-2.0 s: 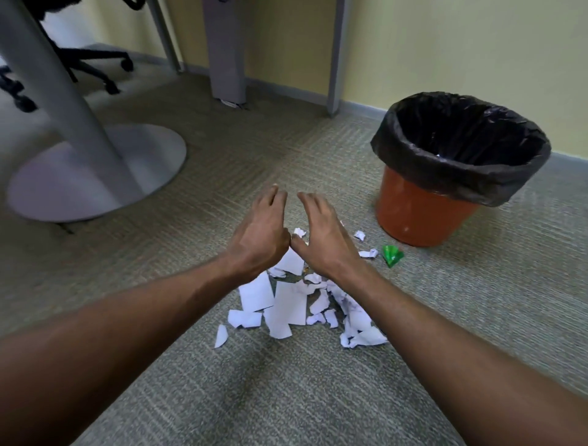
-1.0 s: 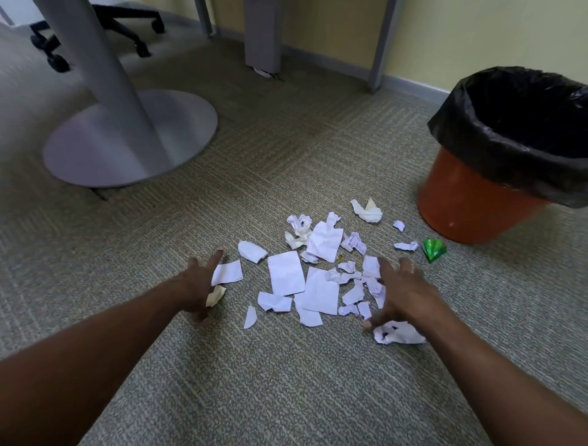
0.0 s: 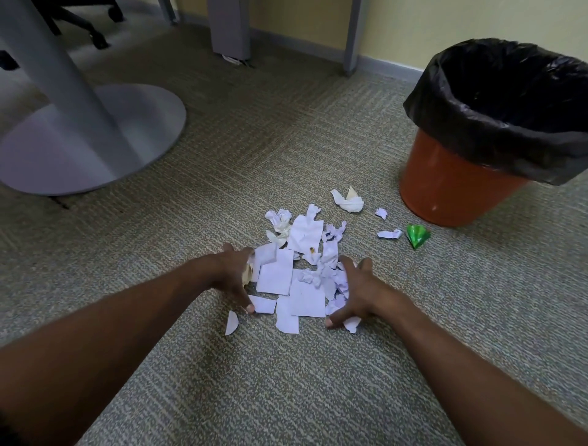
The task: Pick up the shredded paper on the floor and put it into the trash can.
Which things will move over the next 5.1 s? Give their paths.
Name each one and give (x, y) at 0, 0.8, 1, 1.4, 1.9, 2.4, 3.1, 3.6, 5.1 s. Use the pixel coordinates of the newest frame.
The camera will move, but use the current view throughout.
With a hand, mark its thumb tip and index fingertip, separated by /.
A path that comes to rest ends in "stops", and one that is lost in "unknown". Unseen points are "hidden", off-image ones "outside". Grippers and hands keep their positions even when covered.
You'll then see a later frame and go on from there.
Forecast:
large bunch of white paper scraps: (299, 285) (309, 283) (313, 282) (326, 277) (367, 210) (547, 34) outside (550, 108) hidden
left hand: (250, 312)/(252, 248) (300, 316)/(300, 272) (307, 309)/(305, 280) (317, 302)/(316, 263) (345, 234)/(346, 191) (473, 106)/(482, 48) (541, 68)/(545, 51) (513, 108)/(518, 74) (304, 226)/(295, 171)
right hand: (328, 326)/(343, 255) (307, 311)/(310, 259) (308, 313)/(309, 260) (316, 303)/(320, 246) (346, 243)/(351, 175) (463, 119)/(499, 21) (538, 91)/(578, 22) (525, 117)/(569, 50) (357, 222)/(369, 173)

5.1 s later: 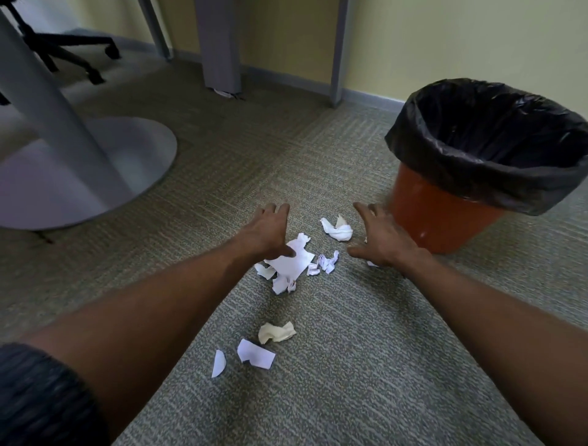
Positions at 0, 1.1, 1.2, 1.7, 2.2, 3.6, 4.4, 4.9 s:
small bunch of crumpled white paper: (294, 262) (297, 273) (297, 276) (307, 284) (333, 263) (496, 151) hidden hidden
left hand: (293, 258)/(283, 204) (297, 291)/(297, 247) (296, 296)/(297, 256) (316, 298)/(302, 280) (340, 281)/(327, 267) (466, 130)/(467, 121) (330, 220)/(335, 174) (266, 320)/(240, 280)
right hand: (346, 252)/(356, 203) (297, 298)/(297, 245) (302, 306)/(299, 250) (308, 309)/(306, 274) (333, 291)/(333, 252) (506, 153)/(538, 96) (375, 225)/(372, 179) (379, 295)/(375, 236)

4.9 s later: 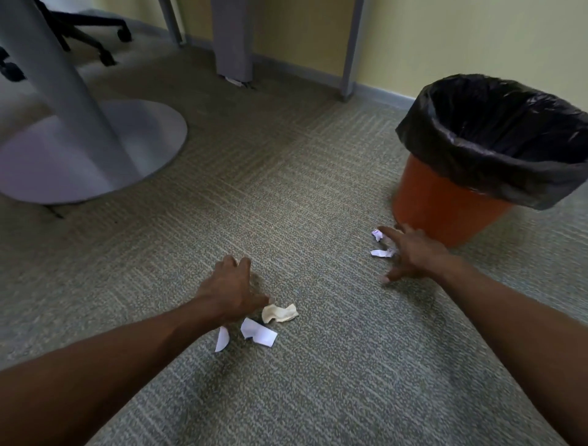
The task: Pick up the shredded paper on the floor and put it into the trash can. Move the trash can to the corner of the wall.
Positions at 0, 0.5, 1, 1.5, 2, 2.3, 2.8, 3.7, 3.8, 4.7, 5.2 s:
few white and cream paper scraps: (263, 327) (263, 328) (285, 319) (297, 303) (302, 300) (310, 290) (374, 206) (491, 122) (488, 141) (481, 155) (477, 163)
shiny green wrapper: hidden (396, 254) (353, 266) (314, 294) (316, 299) (319, 294) (391, 217) (510, 126) (502, 149) (508, 167) (512, 177)
left hand: (271, 299)/(246, 261) (248, 372)/(223, 309) (286, 338)/(271, 304) (300, 321)/(286, 295) (305, 313)/(297, 294) (315, 305)/(311, 293) (382, 224)/(385, 209) (508, 134)/(504, 116) (511, 134)/(505, 111) (510, 123)/(508, 81) outside
right hand: (380, 282)/(380, 226) (382, 274)/(376, 231) (344, 287)/(341, 265) (308, 320)/(307, 281) (312, 319)/(313, 287) (317, 310)/(318, 284) (382, 233)/(394, 200) (530, 148)/(534, 109) (534, 150)/(539, 109) (556, 135)/(584, 103) outside

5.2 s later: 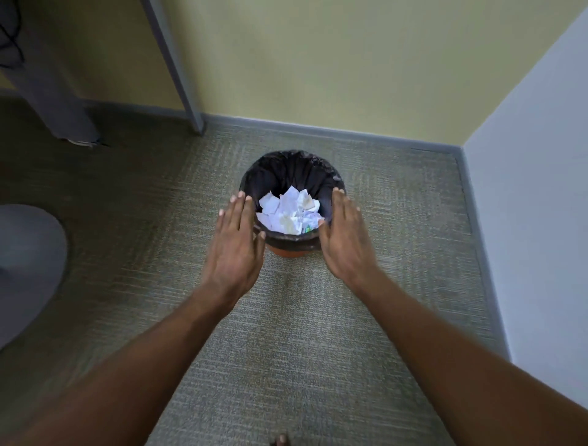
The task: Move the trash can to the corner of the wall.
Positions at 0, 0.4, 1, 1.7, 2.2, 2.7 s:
large bunch of white paper scraps: (285, 213) (285, 213) (285, 213) (299, 198) (367, 138) (435, 120)
small bunch of crumpled white paper: (299, 210) (299, 210) (299, 210) (308, 198) (378, 142) (445, 129)
few white and cream paper scraps: (290, 223) (290, 223) (290, 223) (299, 211) (366, 148) (432, 129)
shiny green wrapper: (307, 228) (307, 228) (307, 228) (320, 216) (388, 161) (450, 145)
orange trash can with black liner: (293, 204) (293, 204) (293, 204) (300, 199) (370, 141) (443, 124)
left hand: (260, 228)/(245, 194) (258, 195)/(240, 161) (250, 181)/(234, 182) (262, 193)/(264, 187) (331, 117)/(335, 113) (409, 95)/(410, 96)
right hand: (322, 219)/(341, 188) (333, 185)/(350, 161) (334, 172)/(352, 166) (350, 182)/(348, 183) (435, 129)/(433, 129) (505, 122)/(511, 118)

